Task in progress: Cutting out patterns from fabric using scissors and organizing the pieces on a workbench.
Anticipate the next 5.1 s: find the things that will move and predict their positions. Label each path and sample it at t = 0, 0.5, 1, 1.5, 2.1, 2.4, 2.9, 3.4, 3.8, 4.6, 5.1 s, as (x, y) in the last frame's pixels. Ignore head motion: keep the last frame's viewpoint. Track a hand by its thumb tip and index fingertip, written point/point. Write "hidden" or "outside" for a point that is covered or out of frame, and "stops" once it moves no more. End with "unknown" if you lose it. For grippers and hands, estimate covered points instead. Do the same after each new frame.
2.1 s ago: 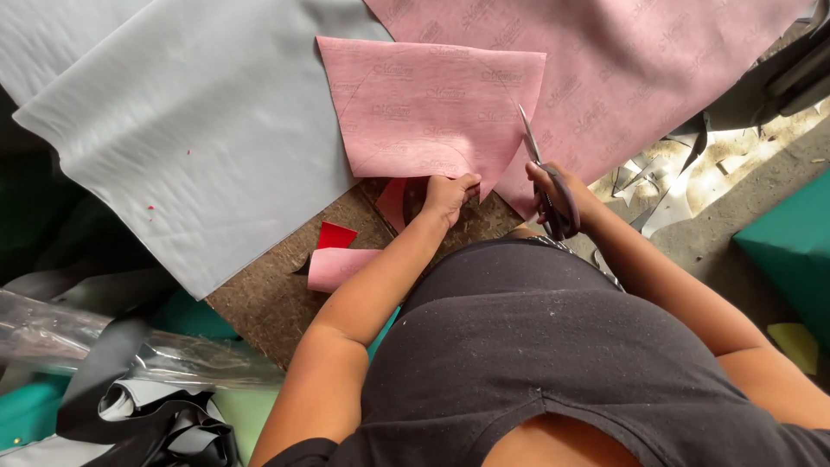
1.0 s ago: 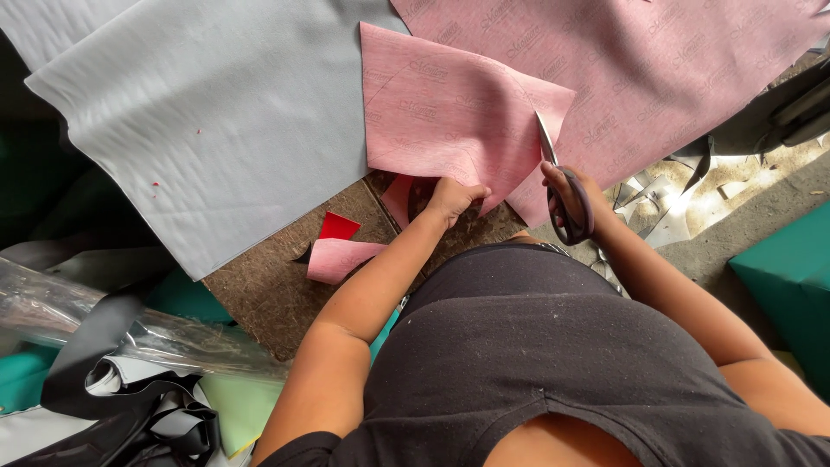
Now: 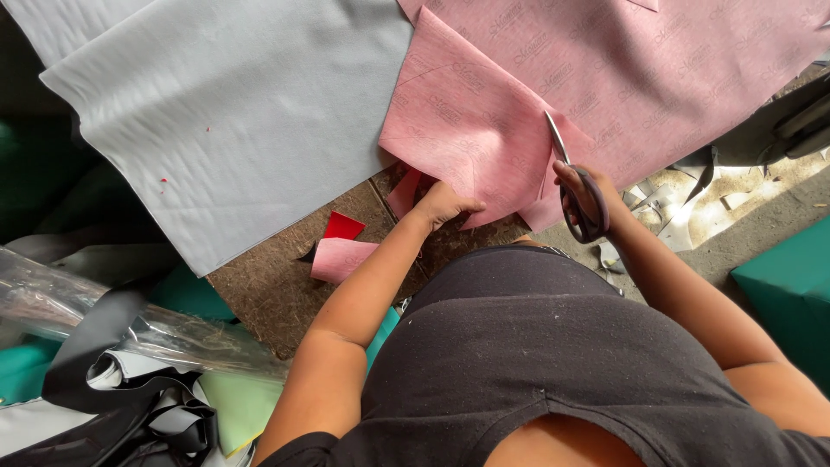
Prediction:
dark-handled scissors: (572, 179) (561, 180) (552, 171) (540, 173) (543, 171) (546, 171) (553, 164) (559, 157) (568, 143) (563, 108) (571, 83)
pink-backed red fabric piece with traced pattern: (469, 119) (453, 119) (449, 102) (457, 98) (462, 99) (463, 99) (474, 108) (478, 116) (483, 125) (481, 138) (483, 148)
left hand: (464, 183)/(441, 171) (429, 171)/(405, 157) (507, 166)/(512, 123) (521, 157)/(526, 127) (515, 168)/(529, 139) (514, 177)/(532, 151) (502, 190)/(523, 173) (497, 203)/(521, 188) (497, 214)/(520, 199) (497, 234)/(519, 218) (531, 199)/(543, 185)
right hand: (554, 161)/(556, 183) (544, 166)/(547, 188) (541, 155)/(534, 180) (528, 150)/(525, 175) (531, 150)/(528, 175) (534, 149)/(531, 175) (533, 146)/(538, 169) (538, 141)/(547, 164) (544, 136)/(557, 155) (536, 116)/(554, 125) (543, 82)/(558, 87)

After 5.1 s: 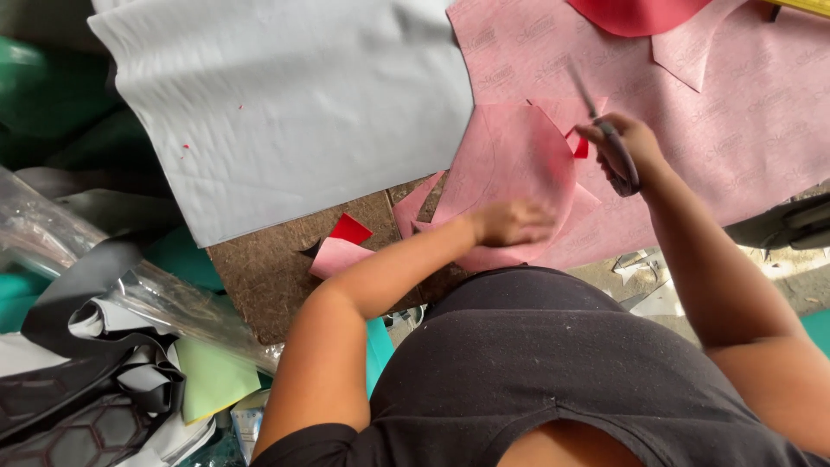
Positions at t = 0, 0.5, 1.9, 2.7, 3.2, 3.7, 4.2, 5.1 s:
dark-handled scissors: (606, 134) (716, 164) (498, 247) (495, 245) (492, 240) (486, 231) (484, 223) (540, 229)
pink-backed red fabric piece with traced pattern: (506, 175) (524, 181) (423, 139) (424, 142) (425, 141) (429, 143) (428, 148) (454, 137)
left hand: (541, 234)/(556, 223) (543, 120)/(572, 112) (454, 210)/(439, 196) (457, 211)/(440, 195) (459, 213)/(442, 196) (465, 220)/(450, 202) (482, 236)/(478, 224) (422, 148)/(399, 123)
right hand: (580, 127)/(592, 134) (695, 151)/(698, 169) (476, 250)/(489, 256) (469, 240)/(482, 258) (468, 236)/(480, 247) (463, 226)/(474, 236) (459, 211)/(470, 233) (527, 241)/(537, 274)

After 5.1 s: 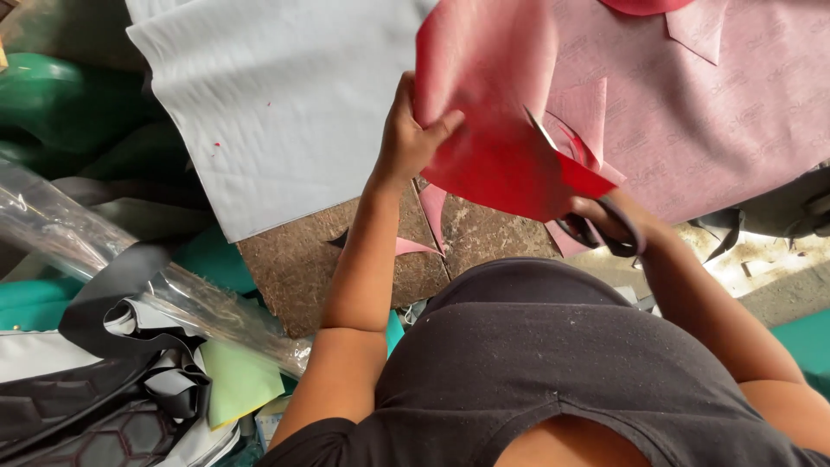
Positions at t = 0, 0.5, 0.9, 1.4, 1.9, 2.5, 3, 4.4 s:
dark-handled scissors: (581, 188) (598, 194) (585, 196) (574, 179) (577, 170) (598, 155) (597, 160) (600, 122)
pink-backed red fabric piece with traced pattern: (490, 104) (501, 111) (491, 98) (507, 98) (510, 81) (532, 103) (527, 130) (680, 112)
curved pink pattern piece: (698, 29) (698, 29) (698, 29) (698, 29) (698, 29) (698, 29) (698, 29) outside
red leaf-shaped fabric offcut: hidden hidden hidden hidden hidden hidden (568, 251) (502, 166)
left hand: (460, 116)/(436, 94) (466, 146)/(434, 68) (464, 149)/(429, 64) (491, 172)/(467, 90) (514, 180)/(486, 113) (543, 207)/(516, 145) (536, 235)/(517, 169) (708, 112)/(684, 74)
right hand: (570, 198)/(579, 237) (594, 245)/(568, 195) (576, 247)/(557, 199) (558, 229)/(545, 172) (550, 198)/(540, 146) (563, 179)/(573, 114) (556, 171)/(567, 109) outside

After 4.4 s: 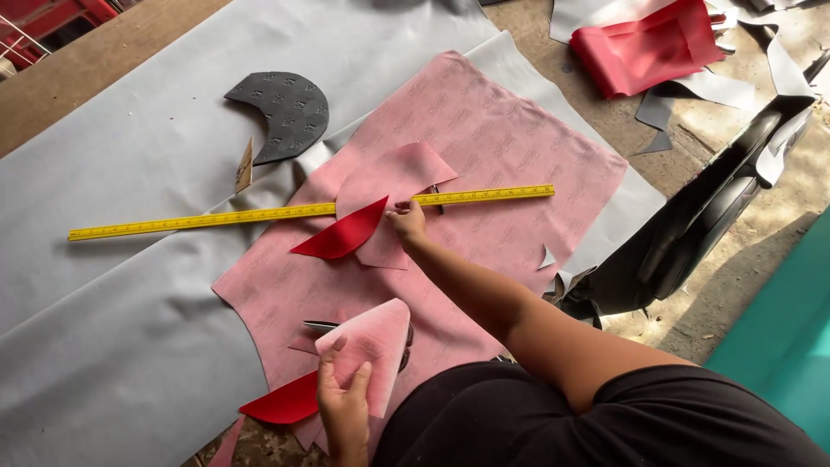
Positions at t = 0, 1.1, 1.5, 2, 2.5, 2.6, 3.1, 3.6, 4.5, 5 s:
pink-backed red fabric piece with traced pattern: (367, 353) (392, 333) (476, 281) (594, 203) (578, 145) (606, 75) (605, 10) stops
curved pink pattern piece: (386, 195) (396, 354) (494, 287) (616, 194) (589, 140) (614, 71) (607, 10) stops
left hand: (365, 364)/(340, 337) (370, 345)/(365, 330) (456, 271)/(459, 254) (581, 189)/(553, 174) (560, 188)/(518, 173) (553, 206)/(522, 191) (538, 242)/(515, 234) (559, 212)/(548, 197) (659, 55)/(646, 34) (661, 52)/(646, 36)
right hand: (386, 211)/(395, 205) (446, 336)/(442, 281) (537, 299)/(523, 281) (617, 161)/(609, 157) (622, 118)/(623, 104) (651, 51)/(648, 37) (586, 80)/(599, 81) (655, 155)/(660, 145) outside unknown

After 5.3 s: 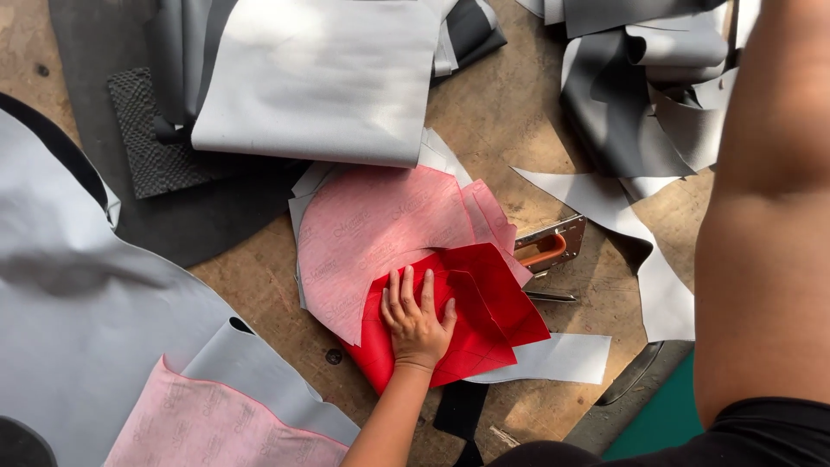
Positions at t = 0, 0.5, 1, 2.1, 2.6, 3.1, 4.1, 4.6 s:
black rectangular fabric strip: (635, 10) (427, 157) (413, 330) outside outside outside outside outside
wide grey and black fabric piece: (632, 13) (413, 163) (419, 319) outside outside outside outside outside
left hand: (452, 303)/(429, 272) (451, 298)/(430, 275) (451, 352)/(448, 359) outside outside outside outside outside

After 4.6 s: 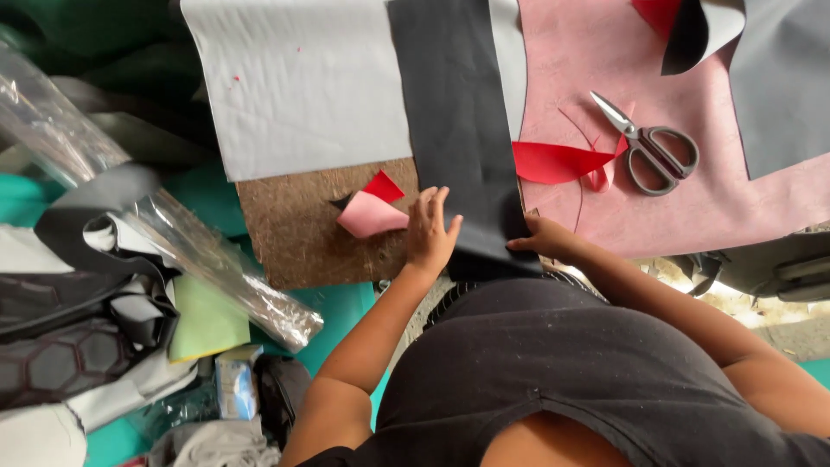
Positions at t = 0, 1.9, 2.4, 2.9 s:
black rectangular fabric strip: (456, 136) (448, 145) (444, 171) (452, 176)
left hand: (459, 217)/(446, 187) (449, 256)/(432, 259) (459, 287)/(450, 296) (411, 257)/(392, 247)
right hand: (508, 245)/(512, 228) outside unknown

